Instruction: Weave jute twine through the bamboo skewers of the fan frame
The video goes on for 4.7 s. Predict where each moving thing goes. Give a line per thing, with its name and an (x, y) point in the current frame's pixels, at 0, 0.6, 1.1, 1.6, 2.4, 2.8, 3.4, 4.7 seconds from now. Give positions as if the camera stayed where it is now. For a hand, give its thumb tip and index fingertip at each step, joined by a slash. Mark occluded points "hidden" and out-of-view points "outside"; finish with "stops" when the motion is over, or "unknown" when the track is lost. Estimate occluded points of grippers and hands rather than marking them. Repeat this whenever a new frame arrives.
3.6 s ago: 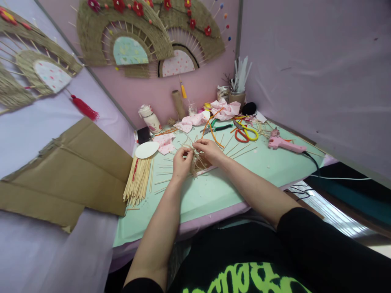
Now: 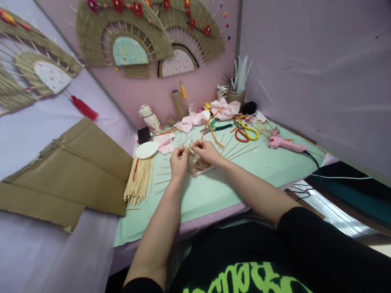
left hand: (186, 150)/(187, 151) (189, 152)/(190, 153) (189, 148)/(185, 146) (183, 148)/(180, 145) (189, 149)/(189, 149) (189, 150)/(190, 151) (185, 149)/(185, 151) (184, 149)/(183, 150)

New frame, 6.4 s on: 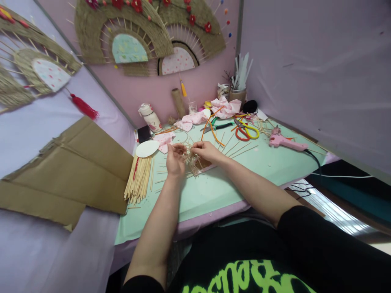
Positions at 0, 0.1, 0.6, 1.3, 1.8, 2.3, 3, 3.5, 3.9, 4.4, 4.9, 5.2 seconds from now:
jute twine: (189, 156) (189, 156) (192, 157) (189, 154) (190, 152) (186, 146) (192, 154) (193, 155) (196, 157) stops
left hand: (168, 142)/(181, 147) (163, 143)/(178, 144) (193, 148)/(187, 146) (182, 145)/(180, 147) (175, 144)/(176, 144) (205, 155)/(203, 147) (191, 150)/(192, 149) (191, 151)/(191, 151) (194, 154)/(195, 154) (194, 155)/(195, 154) (194, 152)/(194, 153) (195, 151)/(194, 151)
right hand: (191, 150)/(192, 151) (191, 149)/(192, 151) (191, 151)/(192, 150) (189, 149)/(189, 147) (192, 145)/(194, 145) (194, 147)/(193, 145) (192, 146)/(192, 142) (192, 146)/(193, 145) (192, 145)/(196, 150) (192, 146)/(196, 149) (192, 146)/(193, 148) (191, 146)/(191, 148)

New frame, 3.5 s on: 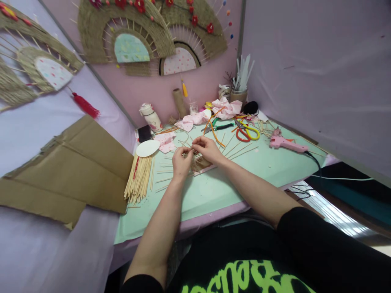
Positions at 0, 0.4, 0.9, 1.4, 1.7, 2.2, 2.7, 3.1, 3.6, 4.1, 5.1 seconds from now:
right hand: (192, 146)/(193, 145) (192, 145)/(197, 150) (193, 146)/(196, 149) (192, 146)/(193, 148) (192, 146)/(191, 148) (193, 146)/(190, 147) (194, 149)/(192, 143) (196, 152)/(195, 143) (195, 150)/(194, 143) (195, 150)/(193, 142) (193, 156)/(192, 153)

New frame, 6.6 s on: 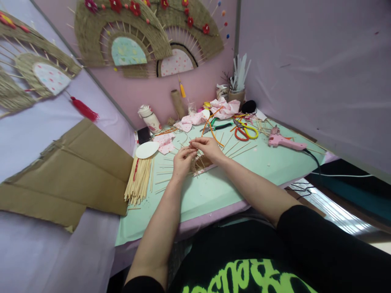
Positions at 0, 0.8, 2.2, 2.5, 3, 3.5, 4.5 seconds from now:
left hand: (196, 152)/(197, 151) (190, 150)/(191, 145) (187, 150)/(184, 146) (188, 149)/(188, 147) stops
right hand: (192, 143)/(190, 143) (191, 150)/(192, 150) (192, 147)/(191, 148) (191, 148)/(190, 149) (190, 148)/(190, 150) (191, 147)/(192, 149) (191, 149)/(191, 152)

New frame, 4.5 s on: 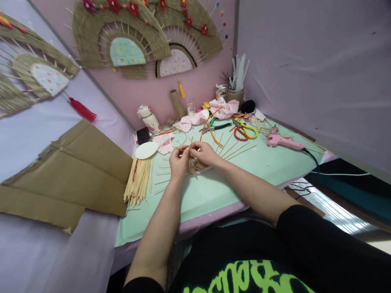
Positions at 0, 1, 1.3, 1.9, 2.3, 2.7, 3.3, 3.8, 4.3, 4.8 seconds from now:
left hand: (188, 148)/(187, 148) (175, 147)/(172, 148) (164, 147)/(162, 147) (187, 149)/(187, 149) (190, 150)/(191, 152) (191, 151)/(191, 151) (189, 150)/(190, 152) stops

